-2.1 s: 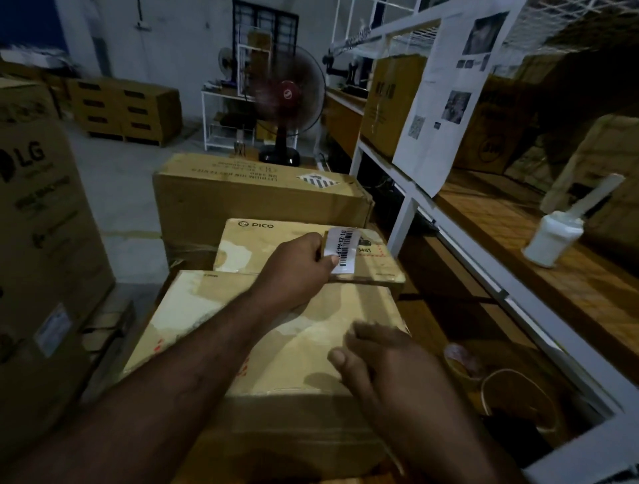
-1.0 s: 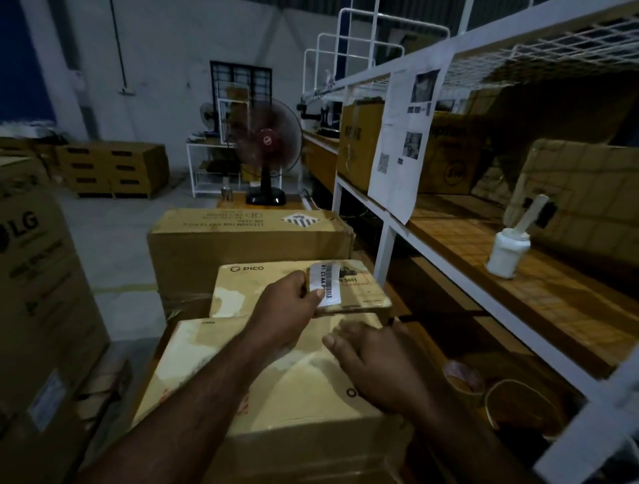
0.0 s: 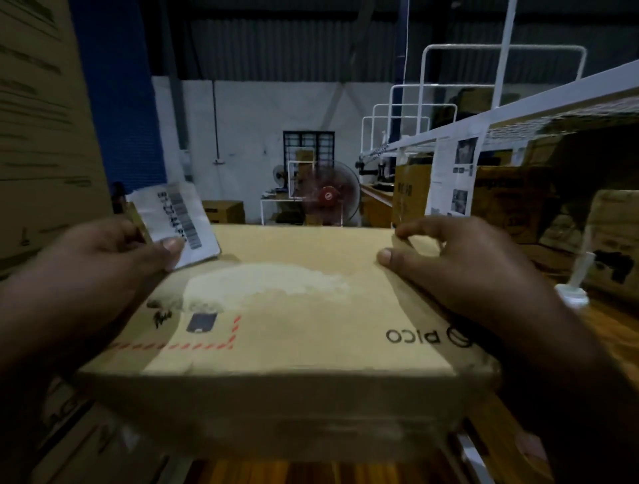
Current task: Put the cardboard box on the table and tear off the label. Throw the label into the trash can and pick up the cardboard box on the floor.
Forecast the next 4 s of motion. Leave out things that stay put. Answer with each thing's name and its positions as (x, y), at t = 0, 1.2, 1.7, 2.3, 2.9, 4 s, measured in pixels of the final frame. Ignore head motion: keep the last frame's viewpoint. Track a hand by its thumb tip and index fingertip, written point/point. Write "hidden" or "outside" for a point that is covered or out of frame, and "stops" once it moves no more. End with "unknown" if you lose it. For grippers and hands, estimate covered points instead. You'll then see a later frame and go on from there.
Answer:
PICO cardboard box with torn patch: (290, 334) (344, 313) (344, 313) hidden hidden hidden
small white barcode label: (175, 225) (267, 313) (149, 444) hidden hidden hidden
left hand: (174, 242)/(180, 242) (268, 322)/(267, 305) (138, 459)/(147, 447) unknown
right hand: (379, 249)/(391, 221) (389, 291)/(402, 267) (157, 409)/(141, 401) unknown

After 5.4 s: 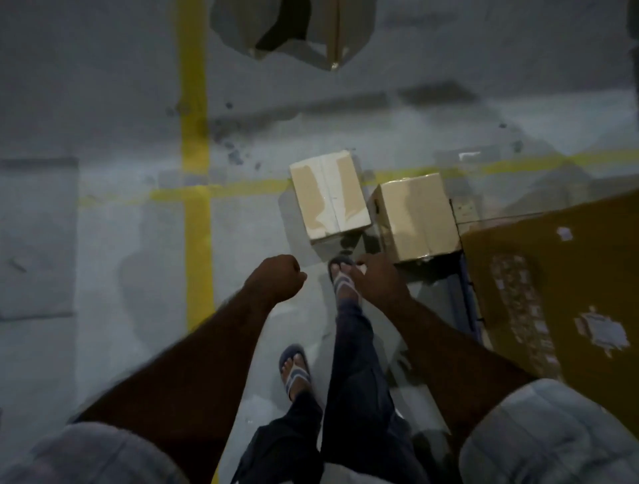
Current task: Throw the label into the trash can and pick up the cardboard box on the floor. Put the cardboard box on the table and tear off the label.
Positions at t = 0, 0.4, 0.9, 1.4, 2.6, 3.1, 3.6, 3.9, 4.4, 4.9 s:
PICO cardboard box with pale top stripe: (329, 196) (329, 196) (328, 204) (278, 200) (183, 417) outside hidden hidden hidden hidden
left hand: (305, 272)/(295, 274) (322, 222)/(308, 219) (304, 191)/(299, 187) (192, 157)/(217, 201) outside outside unknown
right hand: (350, 268)/(355, 272) (352, 215)/(357, 211) (352, 174)/(352, 177) (245, 113)/(254, 88) outside outside unknown

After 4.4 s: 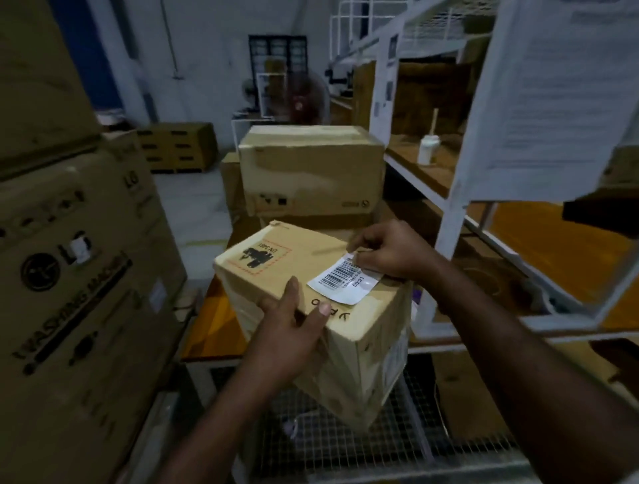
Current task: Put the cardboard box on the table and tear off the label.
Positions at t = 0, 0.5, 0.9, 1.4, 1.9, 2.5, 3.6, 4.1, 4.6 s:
PICO cardboard box with pale top stripe: (318, 319) (306, 291) (304, 281) stops
white barcode label 50/21: (345, 278) (345, 252) (340, 250) (340, 250) (337, 243) (337, 242) (334, 230) (340, 203) (339, 203)
left hand: (328, 302)/(294, 273) (328, 248)/(311, 264) (339, 234)/(342, 233) (347, 237)/(345, 235) (338, 236)/(345, 226) (336, 240)/(336, 236) (330, 241)/(339, 240) (338, 210)/(345, 207) (339, 209)/(345, 203)
right hand: (358, 257)/(349, 252) (345, 228)/(347, 232) (348, 233)/(350, 236) (345, 234)/(350, 234) (342, 228)/(344, 230) (339, 239)/(355, 233) (365, 221)/(358, 221) (329, 254)/(336, 257) (326, 252)/(338, 258)

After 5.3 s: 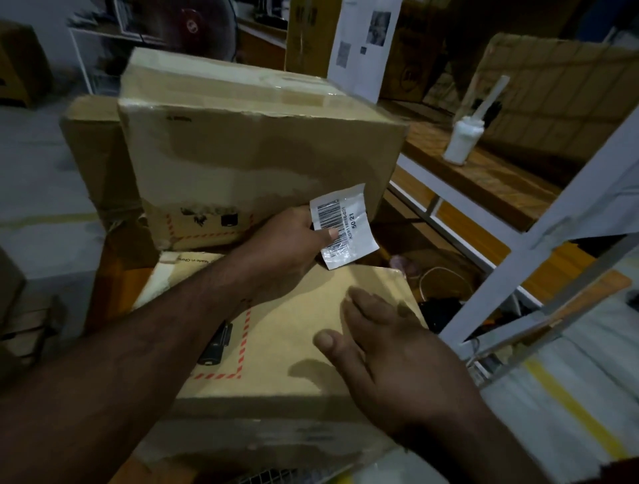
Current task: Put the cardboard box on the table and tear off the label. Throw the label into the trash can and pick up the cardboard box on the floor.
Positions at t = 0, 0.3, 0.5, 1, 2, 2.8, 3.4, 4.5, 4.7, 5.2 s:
PICO cardboard box with pale top stripe: (280, 359) (280, 359) (280, 359) (289, 335) (334, 322) (338, 2) outside hidden hidden hidden
white barcode label 50/21: (343, 227) (340, 225) (342, 226) (318, 205) (178, 167) outside (118, 70) hidden hidden outside
left hand: (336, 231)/(350, 223) (330, 230)/(345, 222) (329, 231)/(342, 221) (308, 200)/(317, 200) (122, 172)/(129, 175) outside (97, 56)/(78, 32) unknown
right hand: (332, 335)/(329, 294) (317, 325)/(329, 285) (314, 362)/(332, 294) (323, 322)/(333, 280) (448, 242)/(481, 157) outside (278, 133)/(281, 76) unknown

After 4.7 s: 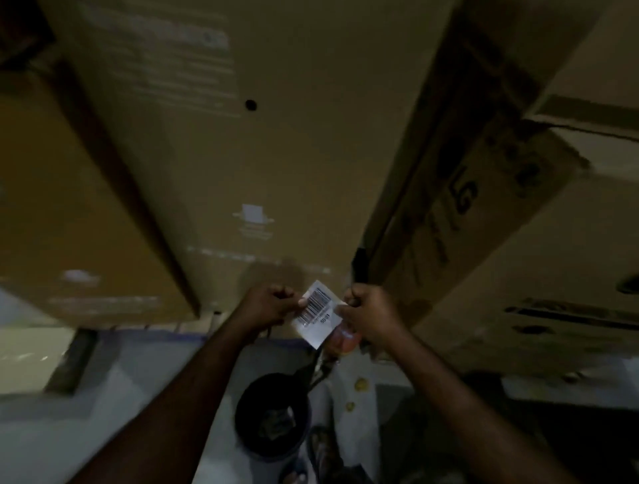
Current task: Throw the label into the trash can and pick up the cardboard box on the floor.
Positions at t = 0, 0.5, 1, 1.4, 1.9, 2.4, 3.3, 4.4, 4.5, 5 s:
white barcode label 50/21: (318, 313) (280, 404) (276, 403) (276, 403) hidden hidden hidden hidden hidden hidden
PICO cardboard box with clear tape: (42, 359) (42, 359) (42, 359) (42, 359) (42, 359) (42, 359) (25, 369) outside outside outside
left hand: (304, 305)/(301, 309) (231, 383)/(237, 379) (227, 416)/(232, 422) (94, 430)/(93, 445) outside outside (0, 390)/(8, 395) outside unknown
right hand: (338, 311)/(345, 315) (277, 401)/(284, 398) (268, 418)/(274, 421) (136, 425)/(142, 430) outside (37, 339)/(47, 334) (44, 350)/(57, 337) outside outside unknown

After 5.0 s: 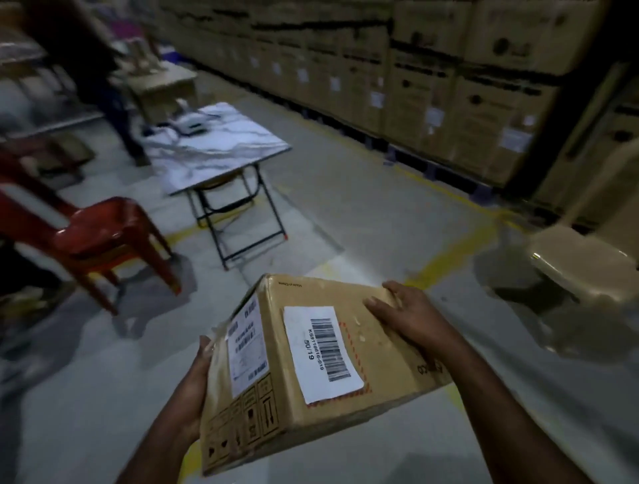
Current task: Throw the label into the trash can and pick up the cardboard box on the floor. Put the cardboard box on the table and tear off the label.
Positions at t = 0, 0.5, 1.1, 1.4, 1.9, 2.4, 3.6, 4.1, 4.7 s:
PICO cardboard box with clear tape: (319, 369) (111, 433) outside hidden hidden hidden hidden hidden hidden
left hand: (208, 336)/(245, 342) outside unknown
right hand: (365, 298)/(380, 282) (100, 346)/(150, 298) outside unknown

